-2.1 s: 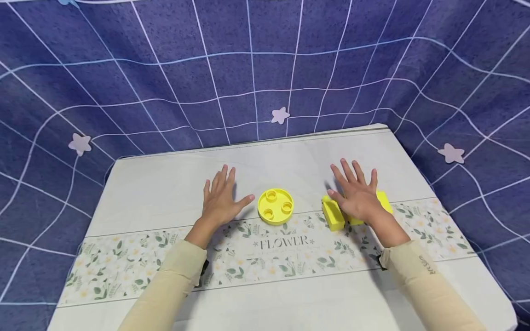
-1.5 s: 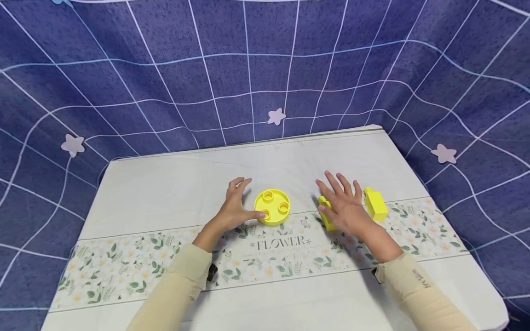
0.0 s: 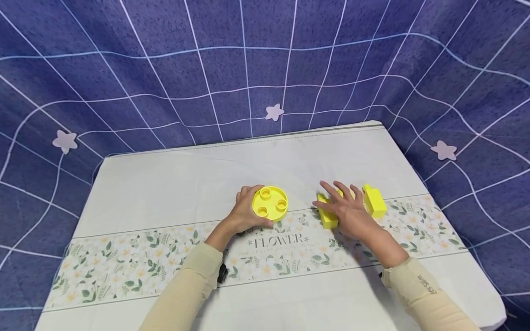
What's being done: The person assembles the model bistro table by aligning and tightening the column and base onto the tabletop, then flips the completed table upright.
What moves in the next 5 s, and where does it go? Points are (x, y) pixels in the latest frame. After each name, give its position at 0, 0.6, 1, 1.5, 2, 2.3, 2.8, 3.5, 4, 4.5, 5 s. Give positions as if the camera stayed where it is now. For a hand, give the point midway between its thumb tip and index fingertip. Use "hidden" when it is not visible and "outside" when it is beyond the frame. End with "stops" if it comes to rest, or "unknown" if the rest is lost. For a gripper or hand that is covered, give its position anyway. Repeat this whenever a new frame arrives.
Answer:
yellow square table leg: (327, 212) (319, 212) (311, 202) (294, 194) (286, 194) (282, 195) (277, 193) (283, 193) (284, 201) (282, 203) (279, 203)
right hand: (324, 209) (315, 209) (305, 200) (288, 195) (282, 192) (278, 196) (273, 190) (275, 185) (275, 196) (277, 203) (272, 200)

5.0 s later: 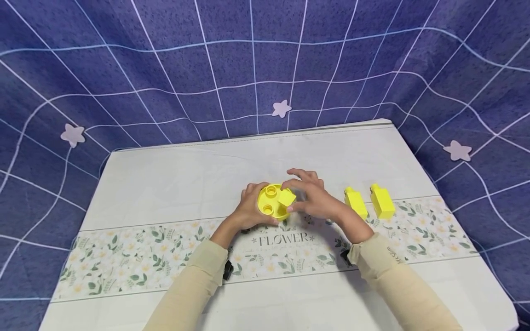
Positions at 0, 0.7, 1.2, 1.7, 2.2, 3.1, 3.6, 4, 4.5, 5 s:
right hand: (278, 198) (274, 189) (282, 188) (282, 187) (286, 192) (290, 192) (315, 190) (342, 186) (353, 189) (362, 196)

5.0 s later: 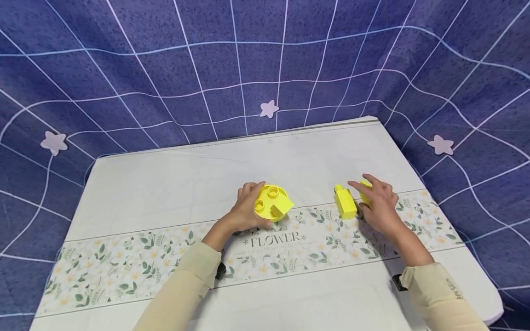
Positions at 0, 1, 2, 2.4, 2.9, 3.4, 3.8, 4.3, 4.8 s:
yellow square table leg: (281, 207) (279, 209) (276, 210) (272, 211) (271, 211) stops
yellow square table leg: (344, 202) (337, 206) (331, 197) (327, 191) (324, 188) (319, 185) (312, 182) (303, 184) (293, 186)
right hand: (350, 193) (329, 208) (325, 199) (321, 194) (319, 191) (314, 188) (308, 183) (300, 185) (289, 186)

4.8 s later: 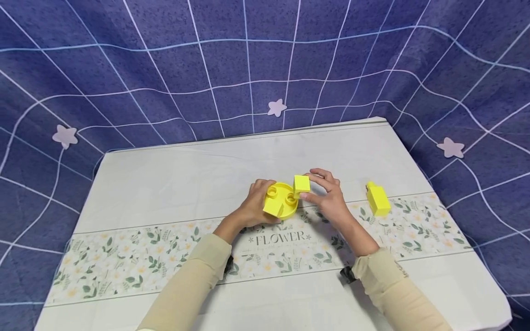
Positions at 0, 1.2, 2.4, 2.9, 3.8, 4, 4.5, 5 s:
yellow square table leg: (301, 186) (288, 187) (291, 186) (295, 188) (296, 193) (295, 194) (291, 195) (290, 196)
right hand: (296, 185) (283, 187) (285, 182) (287, 185) (290, 194) (290, 196) (288, 198) (284, 195)

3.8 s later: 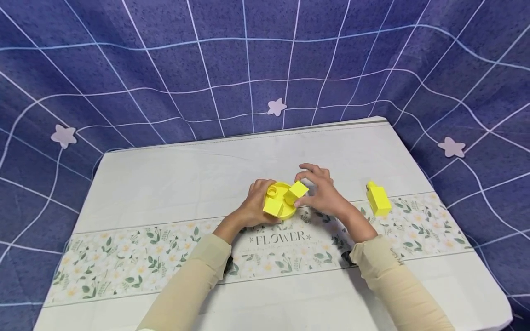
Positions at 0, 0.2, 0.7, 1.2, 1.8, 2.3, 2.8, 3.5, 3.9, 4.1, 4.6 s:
right hand: (290, 194) (290, 196) (288, 198) (284, 195) (276, 187) (280, 186) (286, 182) (291, 188) (293, 187) (294, 187) (301, 183)

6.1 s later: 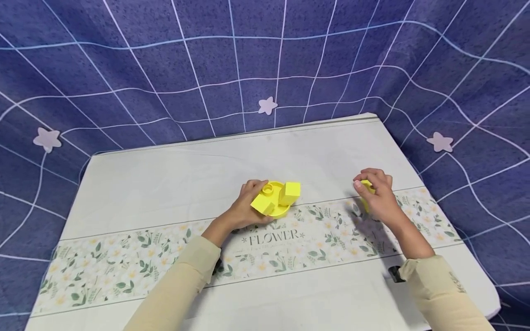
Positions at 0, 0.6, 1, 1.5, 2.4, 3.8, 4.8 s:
yellow square table leg: (263, 205) (261, 205) (257, 202) (257, 201) (254, 197) (257, 191) (262, 187)
yellow square table leg: (290, 193) (289, 194) (287, 197) (287, 197) (282, 205) stops
yellow square table leg: (367, 194) (369, 196) (369, 196) (370, 195) (370, 194) (368, 193) (345, 187)
right hand: (350, 182) (359, 188) (365, 190) (371, 192) (368, 202) (368, 197) (345, 189)

